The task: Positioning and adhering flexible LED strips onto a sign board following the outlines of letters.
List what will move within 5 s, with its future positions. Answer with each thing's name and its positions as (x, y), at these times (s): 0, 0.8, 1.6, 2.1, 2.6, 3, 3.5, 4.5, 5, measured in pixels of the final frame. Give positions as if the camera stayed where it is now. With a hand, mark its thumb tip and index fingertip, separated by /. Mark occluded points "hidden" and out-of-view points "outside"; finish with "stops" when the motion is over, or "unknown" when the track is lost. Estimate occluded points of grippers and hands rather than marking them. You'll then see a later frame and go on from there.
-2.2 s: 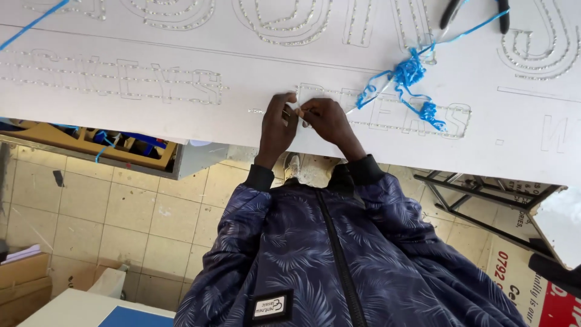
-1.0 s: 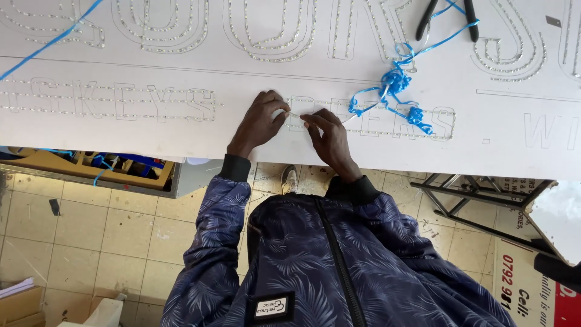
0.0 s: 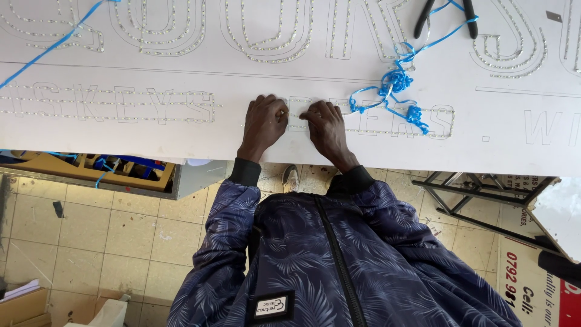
flexible white LED strip: (345, 114) (346, 114) (317, 116) (331, 115) (338, 119) (351, 122) (389, 122) (392, 112) (390, 119)
tangle of blue backing tape: (396, 84) (396, 84) (396, 84) (404, 90) (405, 92) (413, 95) (442, 102) (474, 68) (474, 68)
left hand: (285, 116)/(286, 114) (286, 115)/(286, 118) (293, 114)/(286, 115) (294, 115)/(287, 114) (293, 118)/(287, 118) (329, 127)/(323, 113) (376, 135)/(360, 119) (379, 136)/(359, 113) (356, 126)/(336, 111)
right hand: (312, 118)/(302, 119) (313, 118)/(302, 118) (330, 116)/(329, 118) (350, 113)/(352, 116) (369, 118)/(356, 119) (374, 121)/(358, 122) (413, 117)/(406, 121) (407, 113)/(401, 109) (402, 122)/(401, 114)

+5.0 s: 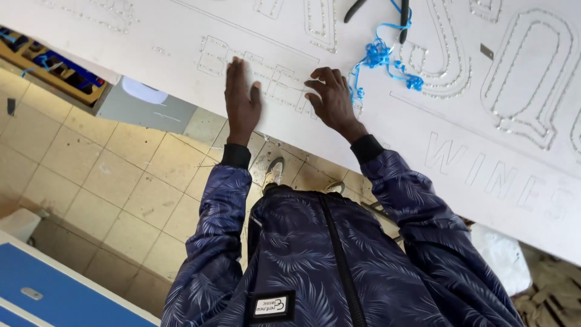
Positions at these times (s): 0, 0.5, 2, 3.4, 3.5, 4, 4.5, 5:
flexible white LED strip: (295, 87) (284, 85) (313, 100) (341, 107) (342, 105) (330, 111) (340, 114) (336, 116)
tangle of blue backing tape: (378, 55) (378, 55) (378, 55) (391, 103) (404, 87) (391, 94) stops
left hand: (258, 81)/(243, 59) (253, 85)/(244, 67) (308, 108)/(304, 92) (314, 109)/(310, 92) (314, 109)/(311, 92) (312, 109)/(314, 96) (331, 110)/(334, 100) (325, 112)/(326, 103)
right hand: (307, 95)/(307, 86) (304, 89)/(294, 88) (326, 101)/(325, 98) (387, 111)/(387, 112) (391, 102)/(393, 96) (347, 116)/(349, 114) (364, 113)/(359, 113) (359, 115)/(354, 119)

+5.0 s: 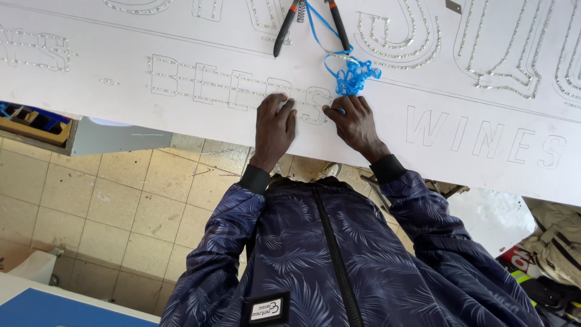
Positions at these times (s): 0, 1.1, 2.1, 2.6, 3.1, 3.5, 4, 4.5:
flexible white LED strip: (311, 105) (335, 110) (329, 110) stops
small metal blade: (453, 6) (453, 6) (453, 6) (449, 13) (456, 19) (443, 67) (332, 116) (294, 134)
left hand: (295, 110)/(294, 100) (338, 132)/(332, 108) (422, 67)/(423, 38) (444, 68)/(434, 40) (444, 69)/(433, 42) (423, 79)/(420, 42) (321, 120)/(323, 110) (295, 132)/(299, 131)
right hand: (330, 107)/(326, 111) (348, 116)/(341, 114) (447, 19)/outside (451, 13)/(452, 14) (460, 14)/(470, 14) (450, 60)/(452, 63) (333, 114)/(332, 114) (302, 141)/(296, 131)

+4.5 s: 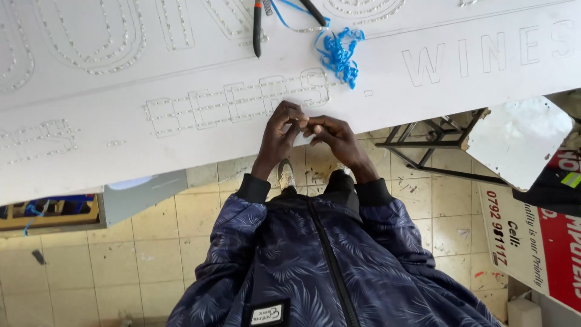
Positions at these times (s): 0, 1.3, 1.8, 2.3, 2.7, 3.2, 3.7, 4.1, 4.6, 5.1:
flexible white LED strip: (322, 85) (322, 85) (322, 85) (322, 85) (322, 85) (322, 85) (343, 75) (326, 74) (340, 64) (330, 87)
tangle of blue backing tape: (340, 55) (340, 55) (340, 55) (340, 55) (340, 55) (340, 55) (340, 55) (346, 45) (358, 52) (347, 55)
small metal blade: (304, 123) (334, 88) (334, 89) (333, 92) (335, 95) (337, 90) (379, 85) (373, 86) (375, 90) (360, 90)
left hand: (305, 119)/(308, 117) (315, 142)/(325, 93) (313, 140)/(325, 94) (310, 138)/(324, 95) (313, 139)/(325, 94) (316, 143)/(325, 95) (347, 83)/(349, 77) (333, 60)/(335, 59) (362, 60)/(358, 55) (330, 107)/(329, 87)
right hand: (313, 126)/(304, 120) (337, 96)/(334, 86) (336, 96)/(332, 88) (334, 99)/(330, 93) (338, 103)/(335, 95) (341, 96)/(340, 84) (378, 89)/(373, 87) (371, 90)/(368, 93) (376, 91)/(370, 90) (360, 94)/(357, 92)

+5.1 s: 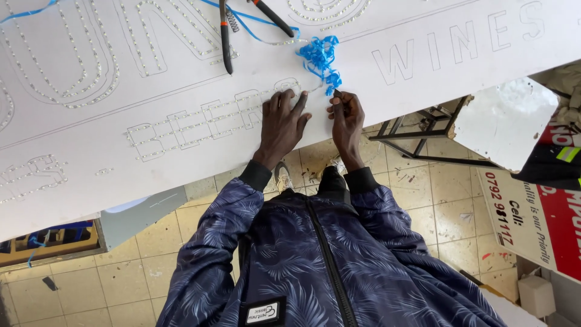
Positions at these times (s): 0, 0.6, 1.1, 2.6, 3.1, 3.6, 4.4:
small metal blade: (337, 94) (313, 93) (311, 93) (312, 98) (321, 95) (317, 100) (313, 99)
left hand: (310, 113)/(307, 93) (310, 150)/(303, 103) (308, 146)/(304, 103) (304, 143)/(306, 106) (311, 87)/(316, 80) (314, 83)/(317, 87) (316, 81)/(319, 77)
right hand: (337, 97)/(335, 96) (313, 96)/(312, 90) (311, 98)/(309, 94) (312, 104)/(310, 103) (324, 101)/(320, 94) (322, 107)/(320, 100) (315, 102)/(313, 105)

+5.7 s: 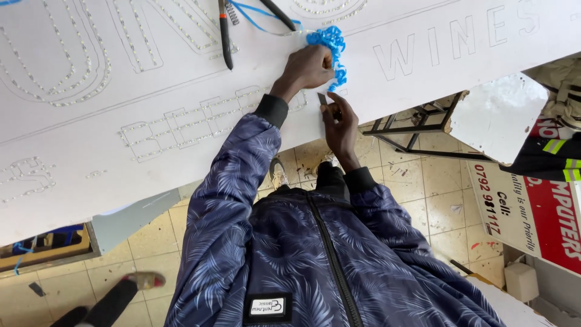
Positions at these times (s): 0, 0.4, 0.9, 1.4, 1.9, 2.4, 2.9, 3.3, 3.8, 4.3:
flexible white LED strip: (327, 77) (327, 62) (300, 25) (280, 28) (285, 8) (294, 33) (323, 43) (336, 76) (385, 114) (371, 167)
tangle of blue backing tape: (331, 50) (330, 46) (334, 40) (333, 38) (333, 38) (333, 38) (351, 74) (363, 92) (492, 84) (480, 103)
small metal blade: (322, 99) (348, 64) outside stops
black-handled tin snips: (247, 13) (247, 13) (247, 13) outside outside outside stops
left hand: (331, 70)/(324, 71) (327, 62)/(330, 62) (303, 29)/(308, 31) (228, 29)/(220, 18) outside (301, 33)/(301, 24) (321, 40)/(316, 36) (334, 88)/(331, 87) (365, 147)/(361, 144) (387, 173)/(376, 161)
right hand: (324, 106)/(327, 94) (357, 68)/(355, 60) outside (301, 19)/outside outside outside (347, 40)/(337, 50) (365, 55)/(352, 72) (526, 54)/(518, 56) (478, 78)/(467, 83)

